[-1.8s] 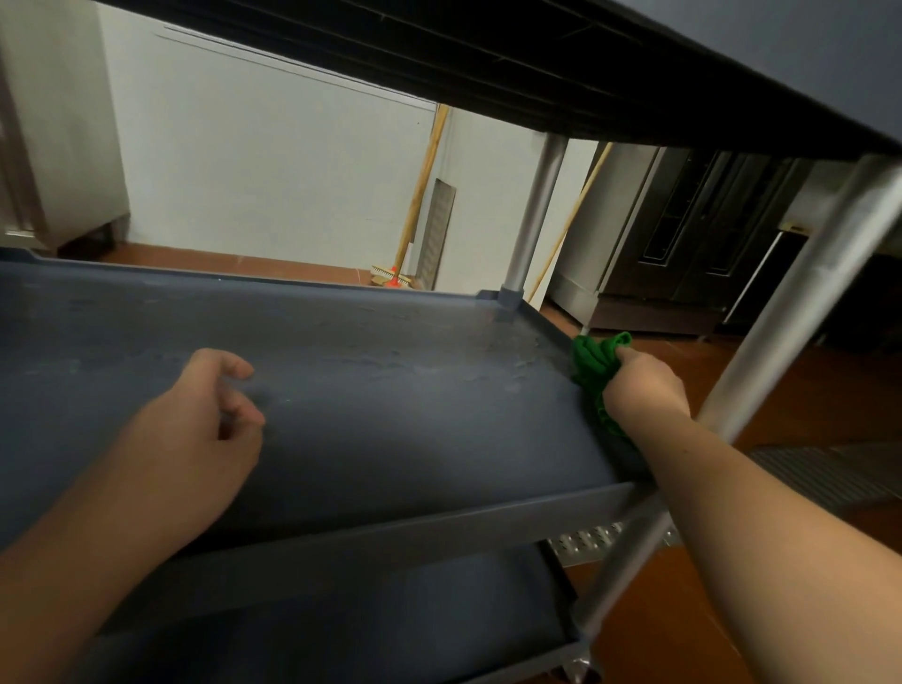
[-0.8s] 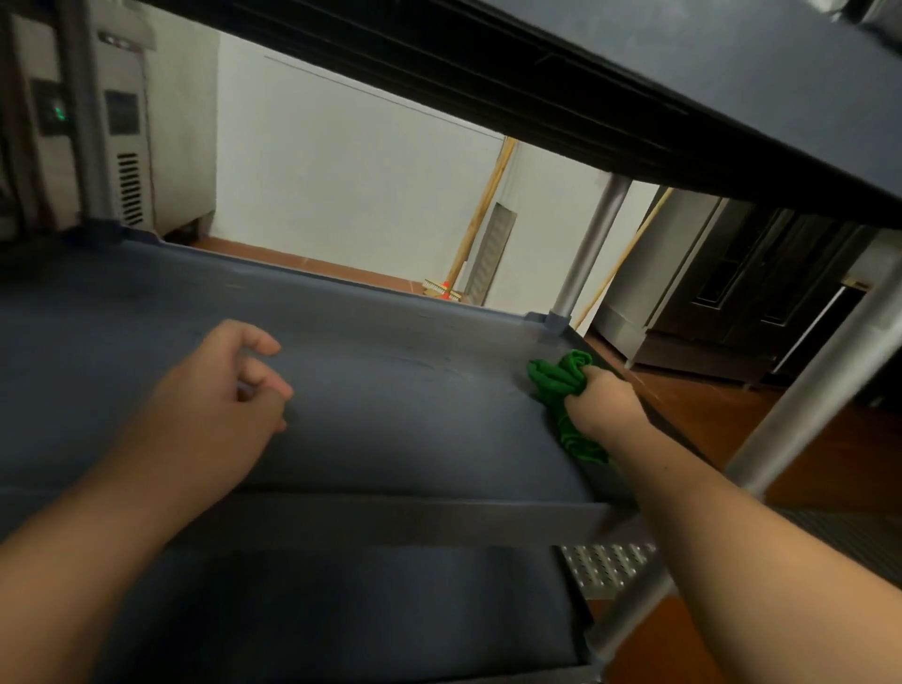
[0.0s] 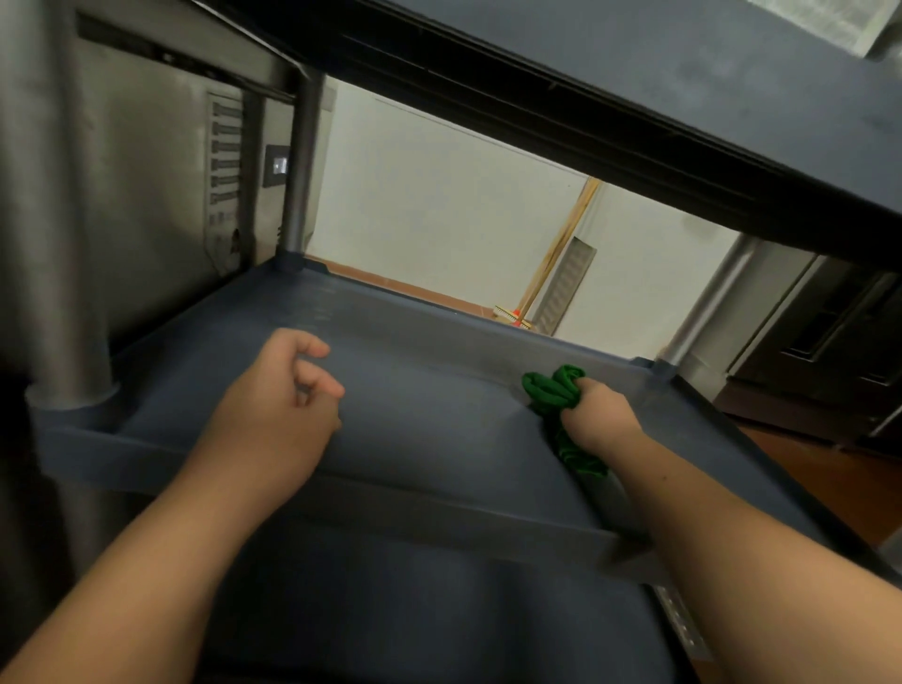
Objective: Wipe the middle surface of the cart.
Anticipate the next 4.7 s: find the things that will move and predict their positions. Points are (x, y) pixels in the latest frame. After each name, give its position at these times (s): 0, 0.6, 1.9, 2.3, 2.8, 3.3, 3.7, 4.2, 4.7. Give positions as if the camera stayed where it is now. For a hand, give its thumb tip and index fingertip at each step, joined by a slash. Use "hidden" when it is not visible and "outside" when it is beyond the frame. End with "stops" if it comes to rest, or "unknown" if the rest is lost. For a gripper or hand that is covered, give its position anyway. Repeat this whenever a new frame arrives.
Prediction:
green cleaning cloth: (561, 409) (403, 371) (409, 357) (530, 382) (669, 422) (747, 440) (709, 431) (618, 402) (497, 367)
left hand: (322, 394)/(331, 357) (197, 384)/(206, 334) (350, 366)/(358, 330) (474, 373)/(478, 344) (523, 400)/(531, 372) (490, 413)/(527, 382) (502, 413)/(522, 386) (400, 373)/(416, 340) (283, 354)/(290, 317)
right hand: (569, 409)/(566, 398) (408, 368)/(411, 352) (417, 352)/(431, 321) (535, 382)/(540, 379) (675, 418)/(679, 423) (770, 447)/(770, 436) (722, 428)/(725, 430) (629, 395)/(630, 400) (506, 360)/(508, 367)

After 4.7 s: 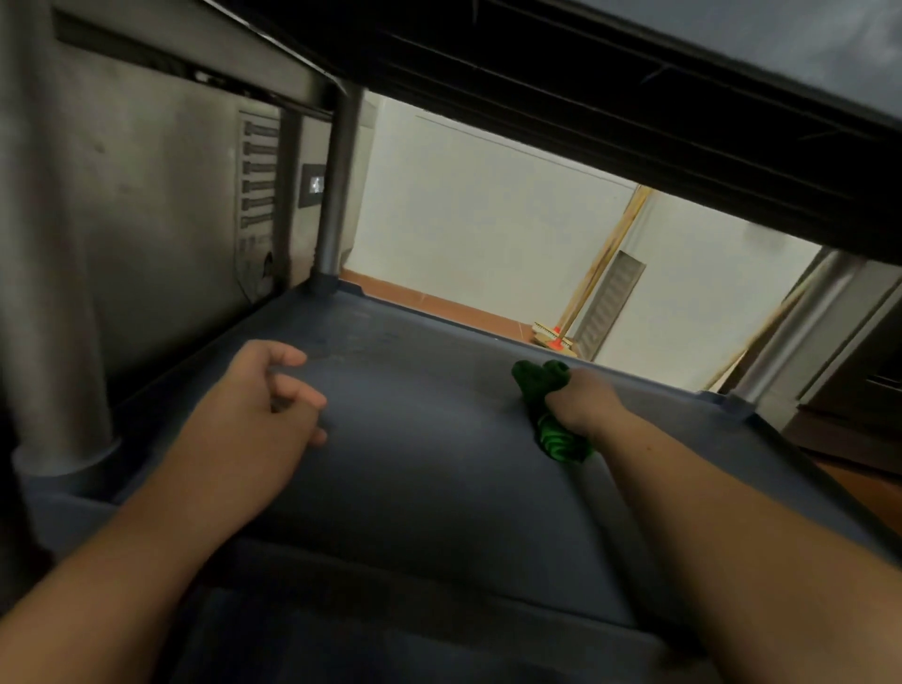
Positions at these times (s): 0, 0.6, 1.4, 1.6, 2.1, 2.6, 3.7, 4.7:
green cleaning cloth: (545, 405) (382, 363) (279, 349) (370, 353) (538, 396) (734, 447) (736, 436) (557, 386)
left hand: (304, 401)/(311, 361) (233, 400)/(224, 359) (241, 416)/(205, 376) (247, 425)/(211, 375) (472, 418)/(465, 367) (616, 424)/(609, 394) (575, 422)/(573, 391) (353, 377)/(350, 344)
right hand: (556, 398)/(558, 405) (391, 350)/(394, 362) (285, 341)/(293, 344) (386, 353)/(387, 359) (552, 395)/(551, 405) (752, 443)/(756, 453) (752, 430)/(755, 435) (565, 382)/(569, 382)

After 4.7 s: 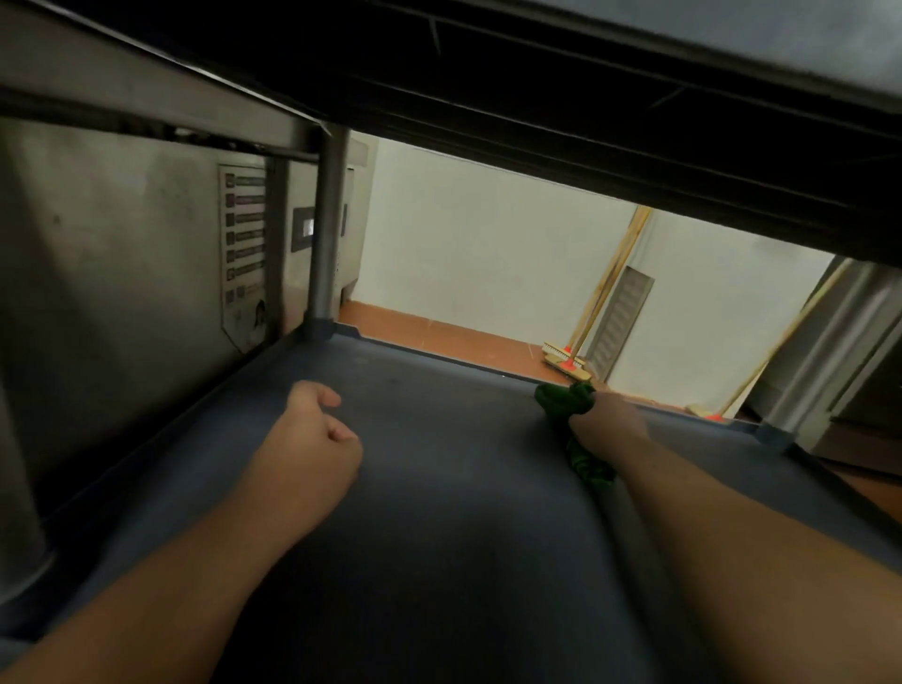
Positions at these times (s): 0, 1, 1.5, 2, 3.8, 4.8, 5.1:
green cleaning cloth: (569, 423) (325, 373) (264, 383) (462, 402) (782, 450) (566, 387) (508, 375)
left hand: (344, 437)/(339, 400) (233, 427)/(217, 393) (230, 425)/(220, 387) (364, 420)/(348, 379) (554, 454)/(542, 414) (385, 414)/(379, 377) (339, 408)/(335, 374)
right hand: (578, 419)/(583, 419) (339, 369)/(338, 373) (267, 383)/(266, 388) (479, 403)/(477, 404) (798, 445)/(799, 445) (575, 391)/(583, 390) (516, 374)/(525, 375)

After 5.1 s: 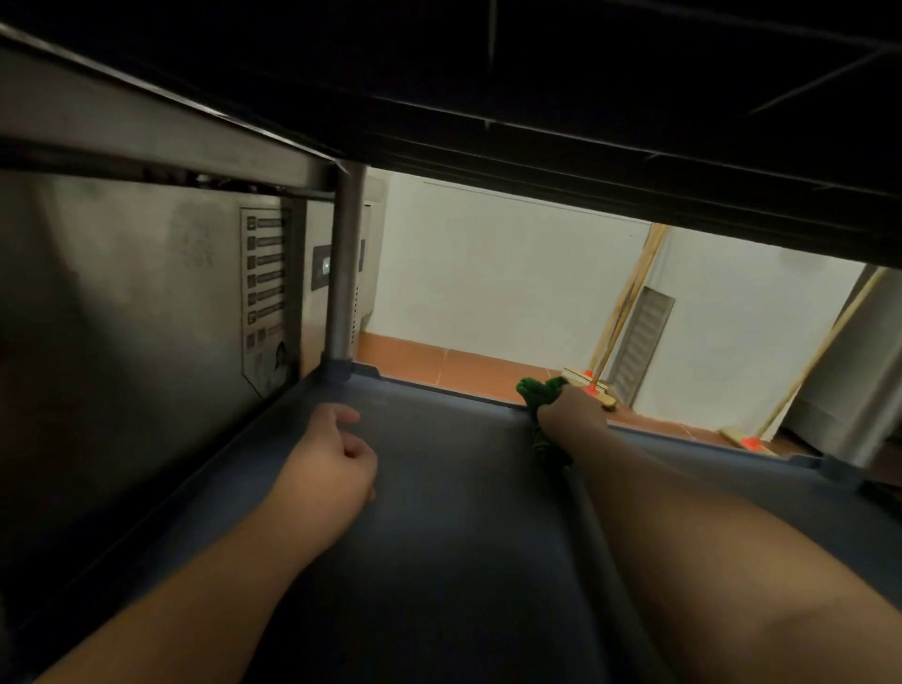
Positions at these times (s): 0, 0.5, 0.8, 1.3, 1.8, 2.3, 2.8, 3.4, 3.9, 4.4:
green cleaning cloth: (540, 409) (403, 372) (364, 365) (345, 376) (321, 386) (281, 426) (233, 542) (486, 521) (885, 625) outside
left hand: (366, 457)/(361, 419) (306, 453)/(293, 412) (280, 440)/(270, 407) (273, 441)/(260, 409) (271, 441)/(256, 411) (286, 490)/(264, 469) (136, 619)/(105, 625) (224, 602)/(210, 565) (634, 614)/(622, 550) outside/(539, 655)
right hand: (548, 408)/(557, 409) (413, 381)/(424, 376) (373, 371)/(377, 372) (351, 379)/(348, 379) (320, 392)/(313, 384) (278, 433)/(271, 439) (221, 546)/(207, 514) (499, 522)/(489, 503) outside/(895, 617) outside

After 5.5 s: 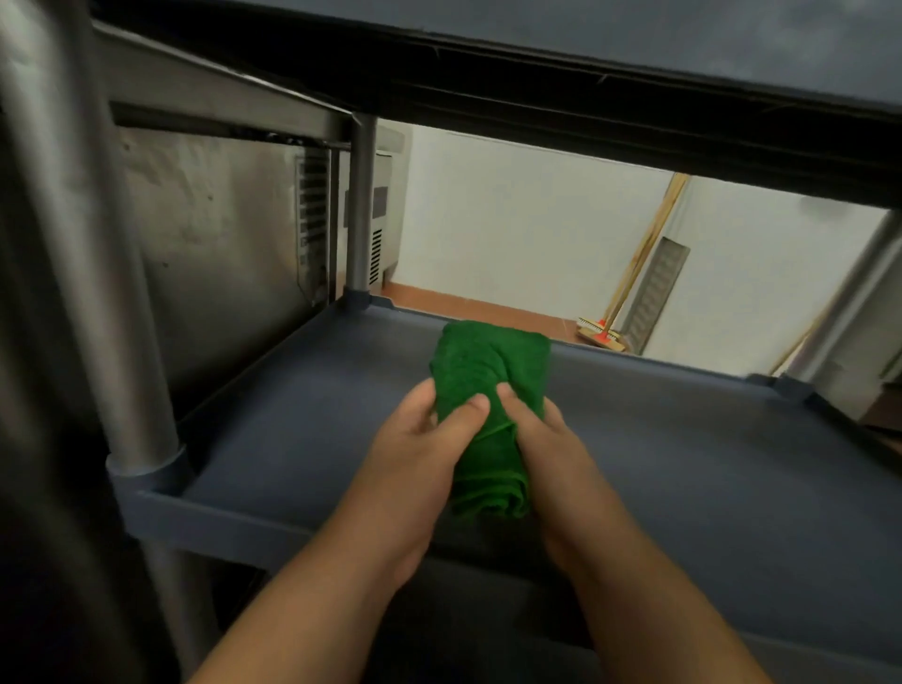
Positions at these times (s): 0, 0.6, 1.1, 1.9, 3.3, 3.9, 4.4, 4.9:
green cleaning cloth: (489, 409) (465, 401) (470, 303) (379, 294) (283, 379) (335, 480) (492, 523) (523, 557)
left hand: (483, 402)/(496, 379) (440, 405)/(453, 351) (361, 344)/(357, 328) (313, 345)/(298, 311) (229, 416)/(233, 382) (251, 424)/(263, 408) (308, 394)/(295, 375) (387, 452)/(381, 388)
right hand: (494, 381)/(490, 387) (440, 387)/(428, 370) (474, 310)/(479, 282) (387, 290)/(388, 289) (297, 382)/(269, 355) (295, 468)/(260, 431) (508, 534)/(456, 508) (553, 605)/(508, 519)

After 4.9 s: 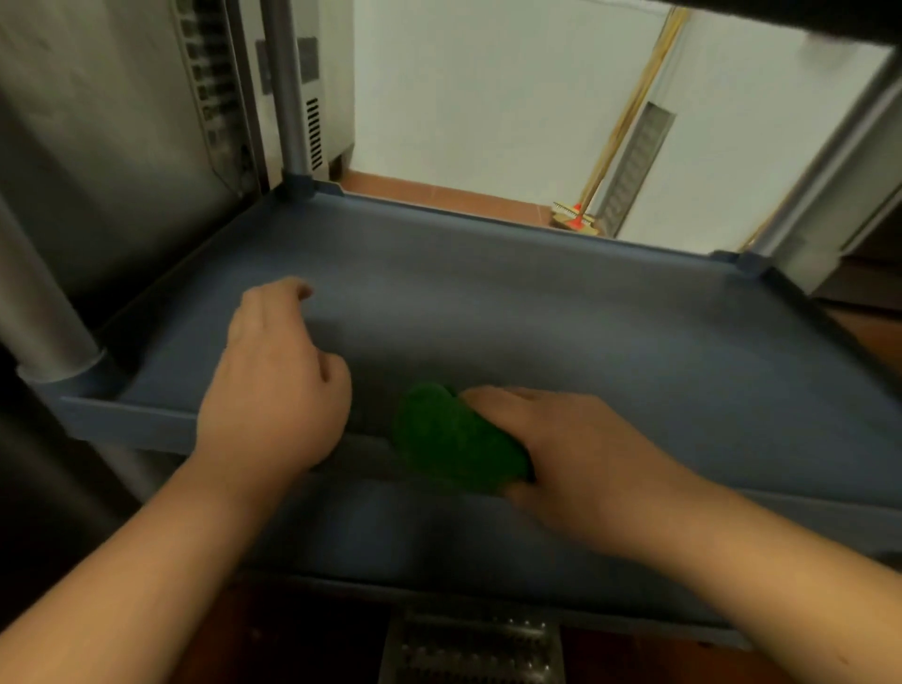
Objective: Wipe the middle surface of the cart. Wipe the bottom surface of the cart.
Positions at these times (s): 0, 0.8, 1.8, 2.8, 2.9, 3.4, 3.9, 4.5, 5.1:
green cleaning cloth: (459, 441) (714, 458) outside (819, 335) (802, 328) (723, 355) (247, 533) (497, 570) (716, 577)
left hand: (319, 351)/(306, 285) (528, 388)/(514, 330) (618, 444)/(595, 377) (669, 434)/(629, 369) (672, 420)/(636, 360) (551, 348)/(584, 292) (15, 566)/(89, 526) (295, 562)/(310, 550) (467, 531)/(470, 512)
right hand: (487, 480)/(445, 408) (767, 501)/(722, 422) outside (852, 333)/(840, 320) (834, 327)/(820, 309) (737, 380)/(728, 275) (286, 553)/(205, 454) (496, 566)/(493, 534) (723, 573)/(727, 545)

